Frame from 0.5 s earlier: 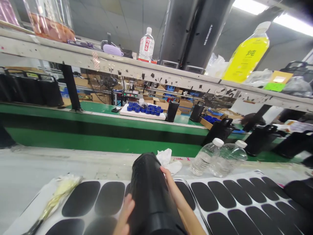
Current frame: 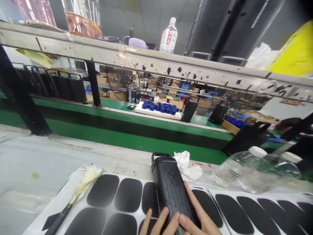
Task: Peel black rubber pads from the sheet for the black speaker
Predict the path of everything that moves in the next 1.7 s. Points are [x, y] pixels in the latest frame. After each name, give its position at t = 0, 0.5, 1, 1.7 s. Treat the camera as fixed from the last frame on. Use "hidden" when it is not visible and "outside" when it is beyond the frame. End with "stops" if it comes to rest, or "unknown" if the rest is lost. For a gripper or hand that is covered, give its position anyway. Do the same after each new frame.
black speaker with handle: [171, 191] [172, 203] stops

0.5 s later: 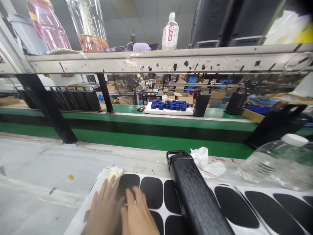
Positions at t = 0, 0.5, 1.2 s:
black rubber pad: [128, 185] [128, 185] [124, 190]

